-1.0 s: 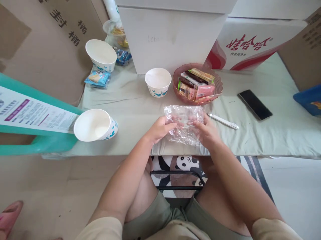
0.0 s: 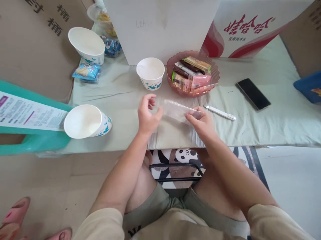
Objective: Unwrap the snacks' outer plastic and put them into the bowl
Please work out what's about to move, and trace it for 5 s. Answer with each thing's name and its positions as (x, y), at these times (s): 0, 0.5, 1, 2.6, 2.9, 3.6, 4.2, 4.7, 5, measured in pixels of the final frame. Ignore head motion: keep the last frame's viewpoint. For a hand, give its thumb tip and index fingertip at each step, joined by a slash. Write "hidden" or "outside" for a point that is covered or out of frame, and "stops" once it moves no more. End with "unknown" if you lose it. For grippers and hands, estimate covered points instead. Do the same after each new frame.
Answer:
clear plastic wrap: (179, 111) (179, 115) (179, 119) (153, 70) stops
clear plastic wrap: (87, 73) (87, 73) (87, 73) (87, 73) (85, 83) (187, 113) (181, 113) (181, 112) (171, 107)
light blue snack packet: (86, 71) (86, 71) (86, 71) (86, 71) (85, 83) (187, 112) (179, 110) (179, 110) (170, 107)
white utility knife: (220, 113) (220, 113) (220, 113) (220, 113) (220, 113) (220, 113) (225, 110) (186, 116) (204, 126)
left hand: (165, 110)/(160, 99) (185, 117)/(179, 109) (179, 116)/(175, 117) unknown
right hand: (184, 116)/(190, 117) (179, 116)/(184, 110) (181, 113)/(182, 114) (88, 81)/(76, 76) (94, 87)/(84, 88) (191, 120)/(193, 108) (218, 114)/(217, 112) (188, 122)/(189, 129) (204, 129)/(204, 134)

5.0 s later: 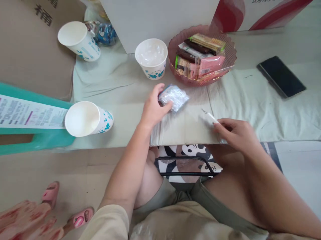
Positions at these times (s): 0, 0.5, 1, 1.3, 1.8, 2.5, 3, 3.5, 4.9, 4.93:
clear plastic wrap: (175, 99) (178, 105) (171, 104) (173, 103) (173, 106) (174, 105) (181, 105) (176, 107) (172, 122) (171, 122)
light blue snack packet: (174, 98) (179, 104) (183, 105) (180, 104) (181, 108) (184, 106) (184, 105) (185, 107) (177, 112) (178, 110)
white utility knife: (213, 119) (227, 103) (232, 109) stops
left hand: (172, 103)/(168, 85) (180, 114)/(176, 100) (159, 99)/(157, 102) (162, 96)/(159, 90) (161, 100)/(162, 98) (159, 95)/(160, 97) (153, 101)/(154, 91) (163, 121)/(165, 122) (169, 108)/(166, 111) (170, 109)/(166, 113)
right hand: (213, 123)/(213, 129) (225, 107)/(225, 101) (189, 111)/(189, 95) (188, 110)/(184, 103) (196, 109)/(191, 104) (199, 101)/(191, 100) (226, 101)/(220, 93) (210, 125)/(202, 125) (177, 121)/(177, 102) (177, 121)/(177, 102)

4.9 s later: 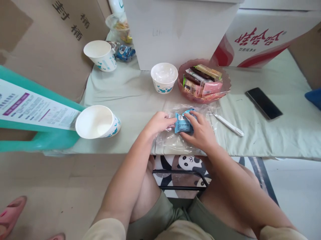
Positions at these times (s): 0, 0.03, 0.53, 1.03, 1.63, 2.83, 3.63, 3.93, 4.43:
clear plastic wrap: (178, 132) (178, 131) (182, 133) (187, 128) (193, 118) (187, 127) (189, 124) (191, 122) (193, 121)
light blue snack packet: (184, 123) (184, 121) (194, 124) (247, 87) (240, 47) (201, 76) stops
blue and orange snack packet: hidden hidden hidden (234, 98) (228, 75) stops
left hand: (177, 118)/(174, 121) (178, 119)/(175, 123) (178, 114)/(177, 117) (172, 111)/(173, 116) (177, 108)/(174, 113) (173, 126)/(170, 118) (167, 115)/(165, 109) (170, 123)/(170, 116) (174, 127)/(170, 115)
right hand: (182, 131)/(184, 114) (182, 131)/(183, 114) (197, 130)/(190, 117) (245, 88)/(245, 81) (235, 50)/(233, 43) (215, 143)/(211, 144) (218, 135)/(217, 138) (220, 127)/(215, 130) (226, 122)/(222, 128)

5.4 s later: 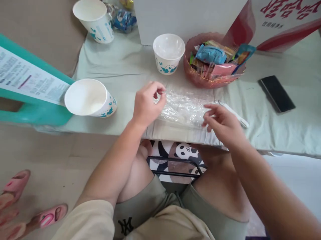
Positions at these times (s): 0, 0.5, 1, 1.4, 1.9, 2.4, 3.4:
clear plastic wrap: (183, 109) (176, 106) (196, 113) (194, 108) (187, 111) (196, 111) (184, 106)
left hand: (165, 99)/(167, 96) (155, 85)/(159, 91) (150, 74)/(188, 96) (187, 102)/(184, 103) (180, 112)/(177, 94) (179, 113)/(185, 110) (181, 92)/(175, 92)
right hand: (208, 117)/(206, 109) (188, 120)/(187, 122) (205, 107)/(205, 109) (201, 118)/(202, 118) (200, 118)/(215, 98) (207, 119)/(205, 111) (195, 107)/(198, 106)

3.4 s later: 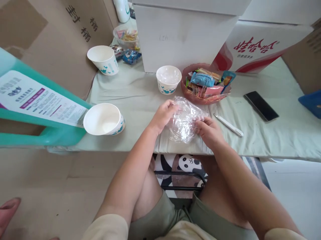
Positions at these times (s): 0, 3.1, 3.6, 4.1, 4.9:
clear plastic wrap: (186, 120) hidden hidden hidden (168, 78)
white utility knife: (229, 125) (229, 125) hidden hidden (224, 118)
dark blue snack packet: (131, 57) (131, 57) (127, 57) (147, 75) (192, 114)
clear plastic wrap: (131, 57) (131, 57) (127, 57) (148, 76) (193, 115)
left hand: (182, 109)/(177, 109) (163, 94)/(162, 97) (152, 92)/(152, 99) (154, 94)/(156, 98) (191, 115)/(188, 106)

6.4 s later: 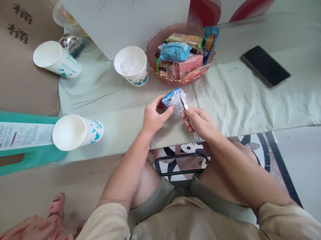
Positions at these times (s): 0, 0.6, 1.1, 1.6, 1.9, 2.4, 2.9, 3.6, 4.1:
white utility knife: (187, 113) (179, 118) (196, 101) (206, 105) stops
dark blue snack packet: (173, 100) (162, 102) (157, 107) (158, 112) (159, 112) (157, 108) (160, 112) stops
clear plastic wrap: (177, 103) (167, 104) (154, 106) (149, 111) (149, 112) (160, 110) (155, 119) (155, 120) (142, 120)
left hand: (175, 107)/(171, 99) (164, 103)/(158, 98) (158, 111)/(148, 100) (146, 107)/(144, 100) (140, 111)/(137, 97) (139, 109)/(137, 95) (136, 119)/(136, 124) (143, 107)/(144, 115) unknown
right hand: (180, 108)/(181, 119) (176, 119)/(179, 128) (194, 108)/(191, 98) (175, 108)/(166, 97) (176, 105)/(169, 107) (198, 106)/(194, 100) (183, 124)/(180, 126) (176, 124)/(174, 110) (163, 118)/(152, 94)

